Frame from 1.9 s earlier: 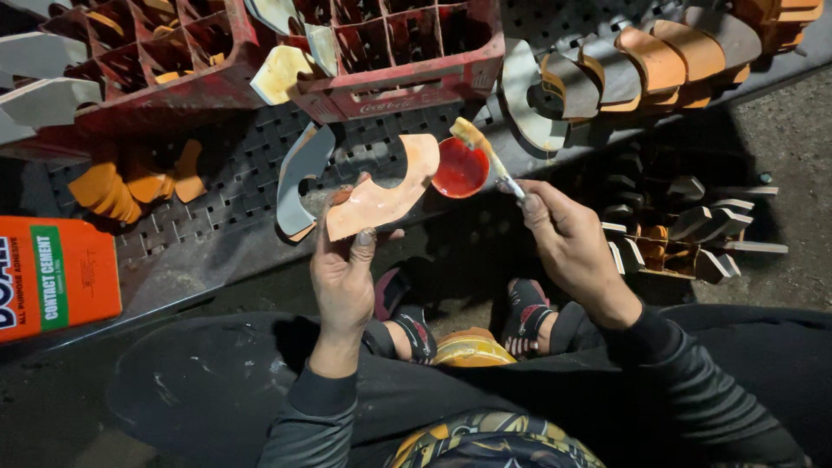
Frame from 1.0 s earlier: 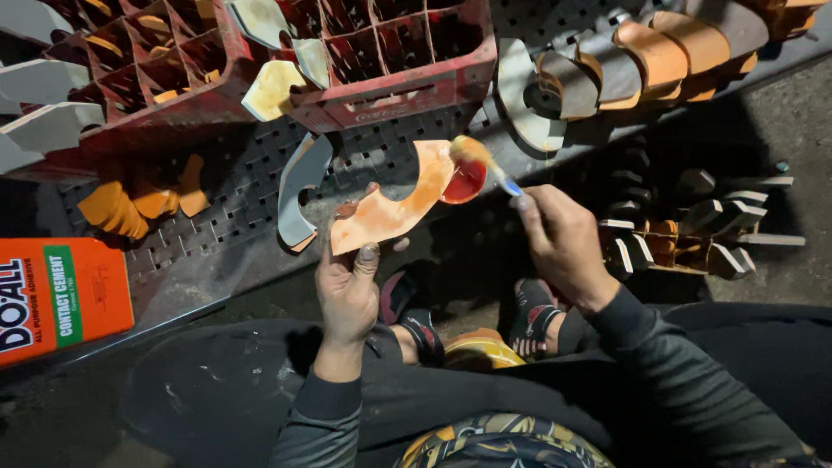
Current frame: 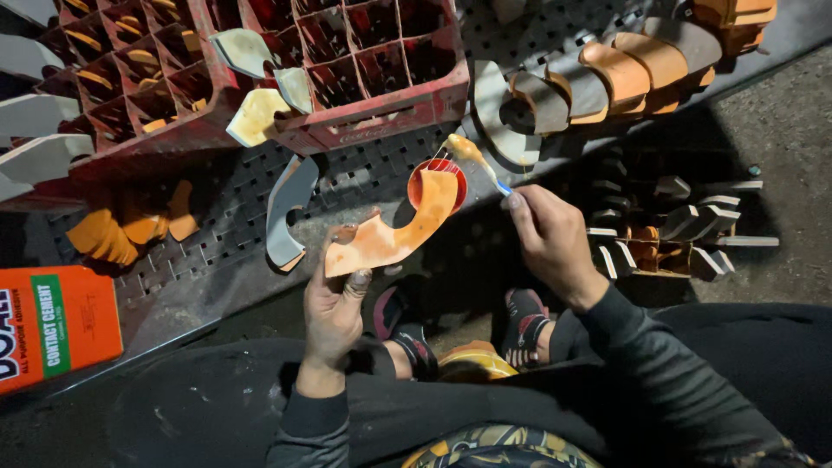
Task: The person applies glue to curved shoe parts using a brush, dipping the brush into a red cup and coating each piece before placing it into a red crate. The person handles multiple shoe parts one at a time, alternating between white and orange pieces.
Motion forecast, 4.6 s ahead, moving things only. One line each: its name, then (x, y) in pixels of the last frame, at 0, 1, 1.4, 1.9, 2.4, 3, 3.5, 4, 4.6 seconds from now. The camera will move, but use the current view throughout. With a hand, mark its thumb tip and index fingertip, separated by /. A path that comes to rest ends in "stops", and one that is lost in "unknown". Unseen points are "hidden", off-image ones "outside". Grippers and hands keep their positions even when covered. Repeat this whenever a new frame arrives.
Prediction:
curved orange shoe piece: (406, 237) (386, 230) (382, 232) (381, 235) (340, 234) (324, 238) (336, 232) (326, 220) (342, 208)
blue and white toothbrush: (489, 170) (465, 199) (452, 215) (511, 164) (466, 194) (460, 195) (486, 180) (495, 178) (503, 182)
left hand: (365, 275)/(345, 229) (351, 264)/(336, 223) (349, 267)/(341, 226) (346, 272)/(326, 230) (331, 251)/(309, 215) (318, 248)/(296, 221) (326, 238)/(308, 230) (299, 240)/(299, 239) (300, 248)/(315, 244)
right hand: (507, 211)/(501, 213) (492, 230)/(489, 231) (477, 240)/(477, 238) (533, 196)/(529, 185) (510, 214)/(512, 202) (499, 193)/(512, 194) (514, 206)/(531, 180) (541, 194)/(535, 194) (537, 202)/(524, 200)

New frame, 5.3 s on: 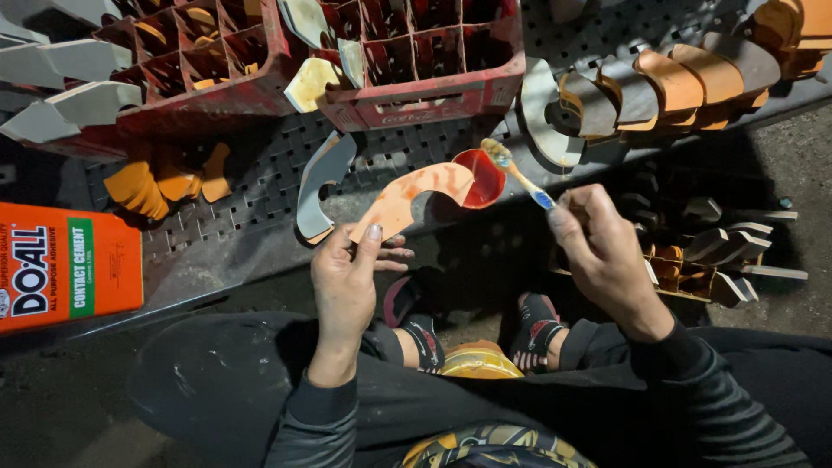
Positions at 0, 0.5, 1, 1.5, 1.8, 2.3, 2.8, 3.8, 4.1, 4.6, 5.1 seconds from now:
curved orange shoe piece: (407, 190) (387, 176) (431, 192) (438, 191) (436, 189) (421, 180) (438, 191) (430, 186) (424, 184) (434, 194) (432, 187)
blue and white toothbrush: (524, 181) (563, 165) (481, 217) (481, 215) (479, 213) (531, 189) (499, 202) (518, 204) (541, 190) (476, 216) (440, 246)
left hand: (374, 226)/(387, 226) (351, 221)/(369, 214) (399, 238)/(414, 227) (401, 242)/(417, 230) (397, 240)/(415, 228) (379, 238)/(396, 227) (399, 241)/(416, 229) (387, 239)/(404, 224) (379, 237)/(396, 222) (393, 242)/(410, 221) (369, 234)/(396, 223)
right hand: (559, 211)/(563, 208) (561, 208)/(568, 197) (501, 251)/(493, 259) (499, 238)/(499, 243) (501, 241)/(500, 246) (531, 226)/(526, 235) (510, 234)/(509, 245) (528, 238)/(523, 246) (549, 222)/(541, 230) (488, 247)/(489, 255) (467, 269)/(474, 273)

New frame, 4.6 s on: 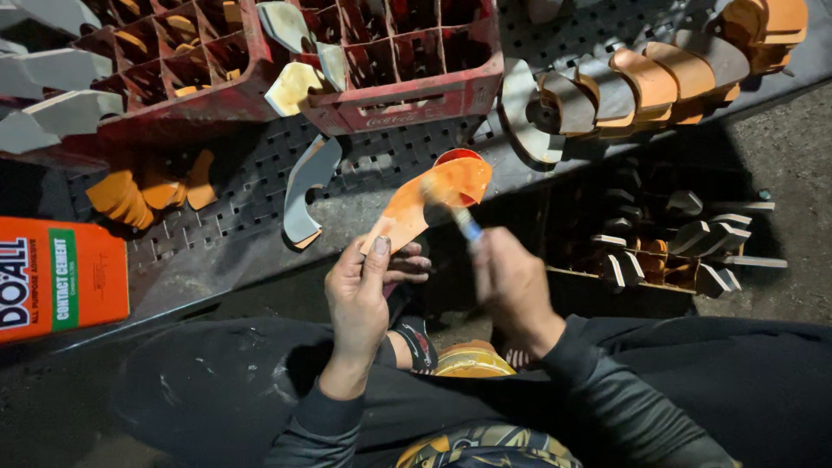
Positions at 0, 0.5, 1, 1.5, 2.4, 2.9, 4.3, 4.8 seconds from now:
curved orange shoe piece: (419, 195) (417, 188) (413, 186) (426, 201) (429, 237) (430, 244) (392, 214) (390, 220)
blue and white toothbrush: (462, 216) (427, 246) (427, 249) (530, 174) (459, 188) (437, 196) (514, 151) (483, 183)
left hand: (380, 243)/(396, 222) (355, 236)/(382, 224) (355, 235)/(380, 229) (364, 240)/(385, 244) (402, 243)/(395, 263) (443, 264)/(419, 259) (406, 238)/(370, 196) (401, 234)/(380, 200)
right hand: (474, 245)/(475, 254) (454, 268)/(461, 272) (454, 272)/(460, 274) (537, 208)/(535, 216) (436, 288)/(442, 211) (441, 283)/(433, 228) (536, 180)/(548, 172) (514, 195)/(512, 181)

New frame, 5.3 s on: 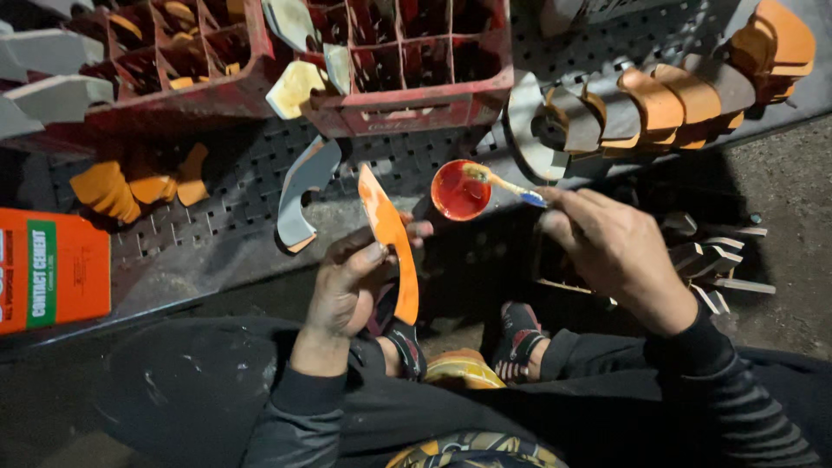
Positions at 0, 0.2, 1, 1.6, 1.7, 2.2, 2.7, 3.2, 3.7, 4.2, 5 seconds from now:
curved orange shoe piece: (394, 241) (395, 241) (399, 238) (405, 240) (405, 240) (411, 242) (412, 243) (407, 239) (397, 258) (423, 290) (425, 287)
blue and white toothbrush: (510, 189) (517, 198) (520, 181) (528, 172) (527, 173) (567, 114) outside (615, 122) (525, 178) (460, 255) (495, 220)
left hand: (380, 248)/(406, 219) (373, 243)/(409, 223) (381, 241)/(413, 216) (396, 237)/(413, 219) (395, 236)/(412, 219) (400, 239)/(416, 221) (397, 242)/(418, 223) (393, 238)/(413, 221) (371, 246)/(417, 229) (393, 271)/(438, 267) (390, 274)/(440, 267)
right hand: (549, 219)/(542, 189) (537, 231)/(542, 196) (551, 210)/(551, 201) (560, 211)/(570, 194) (575, 192)/(579, 191) (607, 145)/(627, 142) outside/(774, 41) (762, 143)/(743, 129) (553, 224)/(553, 188) (491, 267)/(488, 253) (511, 240)/(510, 227)

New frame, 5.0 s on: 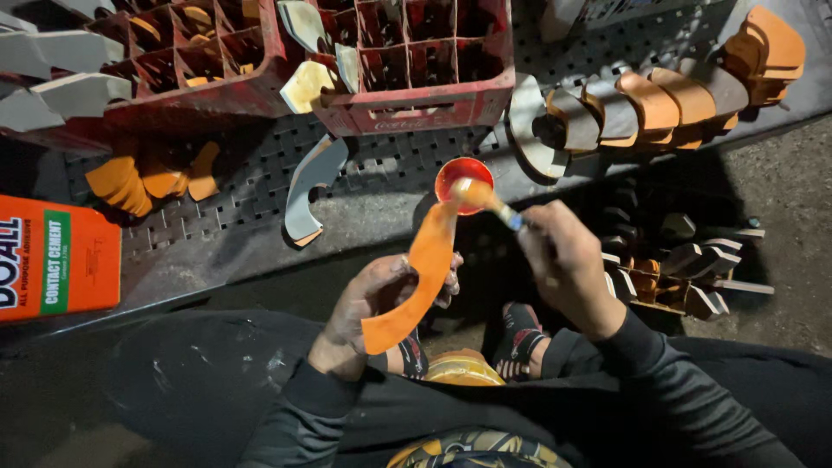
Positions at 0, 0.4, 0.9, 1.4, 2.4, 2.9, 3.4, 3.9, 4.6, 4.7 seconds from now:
curved orange shoe piece: (430, 276) (429, 282) (435, 282) (397, 217) (411, 221) (408, 219) (406, 219) stops
blue and white toothbrush: (501, 211) (469, 256) (506, 231) (499, 204) (456, 225) (451, 218) (438, 224) (445, 224) (458, 221) (460, 221)
left hand: (396, 261)/(445, 257) (397, 259)/(448, 265) (406, 266)/(454, 262) (413, 241)/(379, 204) (422, 247)/(393, 205) (416, 246)/(384, 198) (419, 249)/(367, 186) (418, 248)/(365, 186) (417, 246)/(371, 188) (417, 246)/(373, 188)
right hand: (515, 230)/(515, 217) (511, 255)/(511, 239) (524, 240)/(523, 227) (526, 229)/(526, 217) (482, 241)/(483, 232) (474, 239)/(479, 228) (459, 244)/(463, 233) (461, 245)/(466, 234) (494, 229)/(488, 216) (493, 228)/(490, 215)

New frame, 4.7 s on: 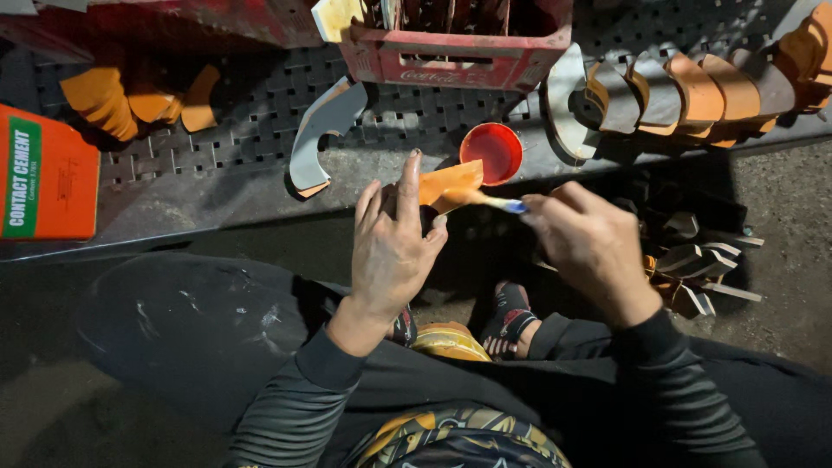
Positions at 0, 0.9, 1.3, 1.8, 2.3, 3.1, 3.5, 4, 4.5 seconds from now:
blue and white toothbrush: (494, 203) (486, 212) (499, 204) (509, 191) (502, 192) (507, 189) (486, 206) (469, 217) (470, 209)
right hand: (528, 215)/(527, 201) (525, 221)/(524, 209) (533, 215)/(533, 201) (538, 210)/(539, 201) (534, 207)/(538, 195) (536, 205)/(540, 197) (515, 224)/(520, 213) (497, 235)/(500, 224) (495, 232)/(501, 224)

